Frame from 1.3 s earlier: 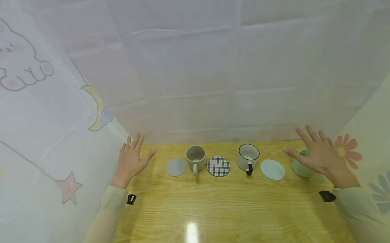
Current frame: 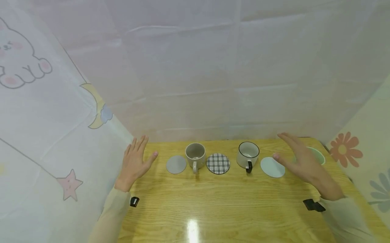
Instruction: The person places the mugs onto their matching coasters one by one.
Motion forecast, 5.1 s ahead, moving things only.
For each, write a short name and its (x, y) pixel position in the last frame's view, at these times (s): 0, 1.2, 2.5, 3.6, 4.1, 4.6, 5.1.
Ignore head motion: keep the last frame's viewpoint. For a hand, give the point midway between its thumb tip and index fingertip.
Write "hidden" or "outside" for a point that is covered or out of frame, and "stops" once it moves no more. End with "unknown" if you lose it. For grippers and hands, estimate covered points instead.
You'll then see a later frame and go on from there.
left hand: (156, 145) (162, 147) (168, 153) (169, 155) (170, 157) (172, 160) (174, 163)
right hand: (282, 145) (259, 156) (244, 161) (234, 165) (229, 168) (225, 170) (223, 171)

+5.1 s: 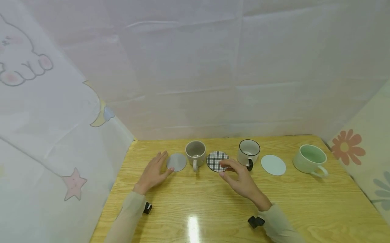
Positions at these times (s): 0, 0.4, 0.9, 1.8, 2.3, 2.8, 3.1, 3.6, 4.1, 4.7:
right hand: (224, 170) (223, 170) (221, 170) (216, 170) (212, 169) (210, 167) (209, 168) (207, 169) (203, 169) (200, 169)

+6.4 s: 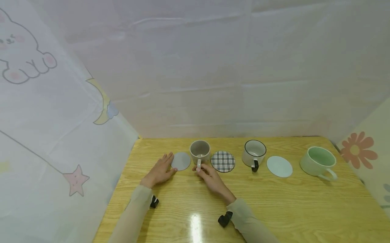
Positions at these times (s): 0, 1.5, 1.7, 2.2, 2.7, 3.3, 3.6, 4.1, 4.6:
grey-beige ceramic mug: (200, 153) (200, 152) (199, 152) (197, 153) (196, 153) (194, 151) (192, 152) stops
right hand: (200, 169) (200, 169) (200, 169) (199, 171) (198, 170) (195, 170) (194, 169) (192, 169) (190, 169)

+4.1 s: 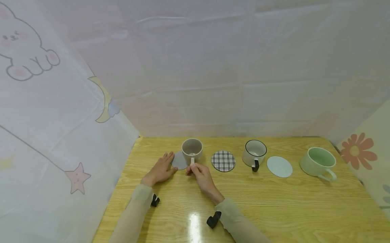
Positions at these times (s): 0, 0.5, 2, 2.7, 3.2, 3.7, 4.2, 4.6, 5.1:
grey-beige ceramic mug: (192, 151) (190, 150) (186, 150) (185, 149) (184, 149) (182, 150) (181, 151) (179, 151) (178, 152)
right hand: (192, 169) (191, 168) (187, 167) (186, 167) (185, 167) (183, 167) (182, 167) (180, 168) (179, 169)

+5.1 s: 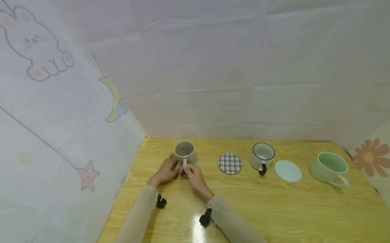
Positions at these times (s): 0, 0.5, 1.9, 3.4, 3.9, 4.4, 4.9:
left hand: (185, 162) (185, 162) (186, 162) (177, 160) (177, 155) (180, 154) (185, 155)
right hand: (185, 169) (184, 170) (184, 170) (194, 169) (200, 169) (207, 169) (214, 168)

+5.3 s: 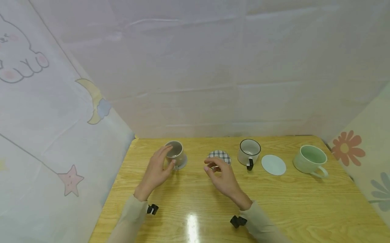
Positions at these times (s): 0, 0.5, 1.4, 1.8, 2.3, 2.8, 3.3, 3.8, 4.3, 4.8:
left hand: (178, 154) (181, 156) (191, 154) (194, 155) (199, 155) (203, 155) (206, 156) (208, 156) stops
right hand: (208, 166) (217, 166) (232, 164) (237, 164) (244, 163) (250, 163) (254, 163) (258, 162) stops

